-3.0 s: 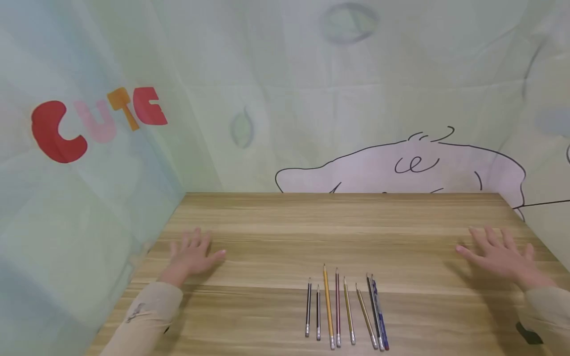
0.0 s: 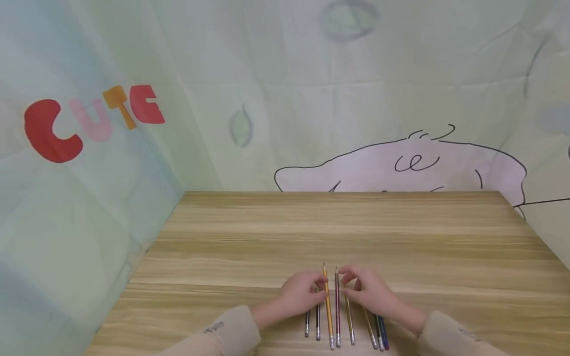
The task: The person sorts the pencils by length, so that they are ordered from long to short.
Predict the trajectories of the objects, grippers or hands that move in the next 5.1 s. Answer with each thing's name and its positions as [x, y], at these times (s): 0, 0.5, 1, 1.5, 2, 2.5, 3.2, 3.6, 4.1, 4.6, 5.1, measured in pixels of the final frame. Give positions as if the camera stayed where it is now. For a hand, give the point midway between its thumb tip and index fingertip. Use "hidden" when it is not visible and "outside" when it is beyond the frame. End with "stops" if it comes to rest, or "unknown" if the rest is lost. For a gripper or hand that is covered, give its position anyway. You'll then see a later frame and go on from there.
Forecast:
yellow pencil: [329, 307] [328, 306] [328, 305] [327, 305] [327, 305] [328, 305] [325, 304] [323, 298] [323, 283] [324, 274] [326, 271]
dark red striped pencil: [338, 307] [338, 306] [338, 306] [337, 306] [342, 306] [342, 305] [343, 305] [342, 300] [342, 287] [340, 276] [337, 269]
left hand: [317, 286] [318, 287] [321, 285] [317, 284] [318, 284] [319, 283] [319, 284] [318, 282] [316, 269] [315, 261] [316, 259]
right hand: [327, 279] [325, 282] [322, 283] [321, 287] [323, 287] [325, 285] [324, 286] [325, 280] [327, 272] [325, 266] [324, 261]

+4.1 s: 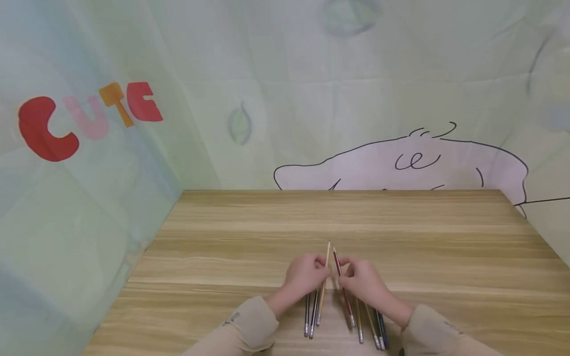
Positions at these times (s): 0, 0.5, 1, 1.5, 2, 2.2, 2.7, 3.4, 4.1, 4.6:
yellow pencil: [324, 282] [325, 274] [327, 270] [328, 269] [328, 269] [327, 269] [323, 265] [303, 251] [292, 247] [290, 246]
dark red striped pencil: [343, 286] [341, 276] [338, 268] [337, 270] [336, 271] [335, 271] [331, 268] [318, 249] [309, 245] [301, 243]
left hand: [316, 268] [315, 260] [317, 258] [317, 255] [317, 255] [316, 254] [312, 252] [291, 237] [283, 233] [280, 235]
right hand: [328, 271] [326, 265] [325, 260] [324, 262] [322, 261] [320, 262] [317, 259] [305, 239] [297, 232] [291, 233]

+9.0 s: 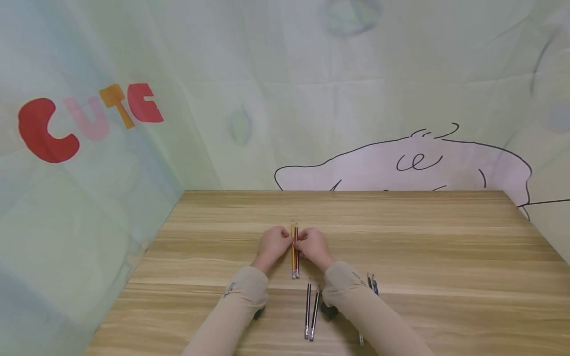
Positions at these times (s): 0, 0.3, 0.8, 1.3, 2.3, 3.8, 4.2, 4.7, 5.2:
blue patterned pencil: [375, 287] [375, 287] [375, 287] [375, 287] [375, 287] [375, 287] [375, 287] [380, 313] [381, 314]
left hand: [281, 238] [281, 238] [280, 237] [278, 231] [299, 239] [363, 284] [363, 290] [364, 295] [364, 301]
right hand: [285, 242] [285, 242] [287, 241] [298, 240] [331, 247] [364, 274] [365, 283] [362, 287] [362, 288]

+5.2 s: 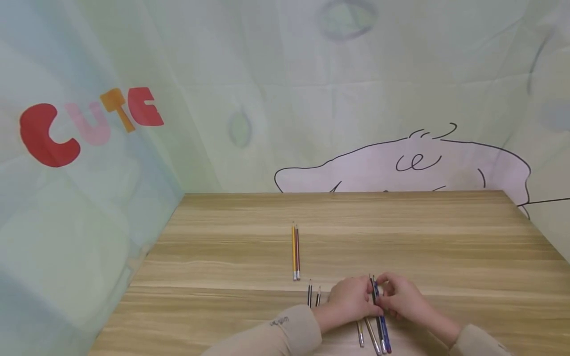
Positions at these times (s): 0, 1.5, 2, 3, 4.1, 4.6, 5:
long black striped pencil: [377, 314] [369, 307] [368, 306] [360, 273] [357, 267] stops
blue patterned pencil: [382, 314] [389, 315] [390, 315] [384, 283] [367, 268] stops
left hand: [365, 302] [359, 297] [360, 295] [351, 267] [347, 262] stops
right hand: [363, 289] [365, 291] [367, 291] [366, 264] [353, 251] [350, 254] [349, 254]

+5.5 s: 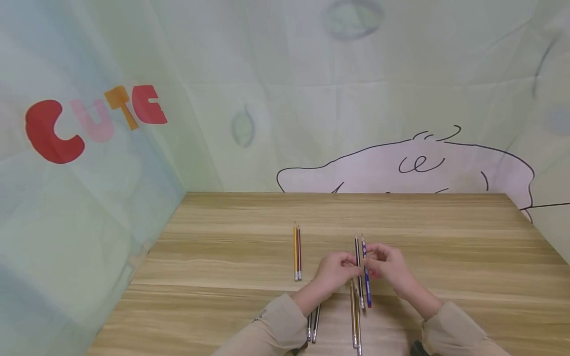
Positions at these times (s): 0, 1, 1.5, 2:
long black striped pencil: [359, 272] [359, 271] [350, 265] [334, 250]
blue patterned pencil: [366, 272] [365, 272] [357, 265] [346, 258]
left hand: [349, 266] [348, 266] [341, 260] [325, 246]
right hand: [351, 256] [349, 255] [342, 248] [331, 241]

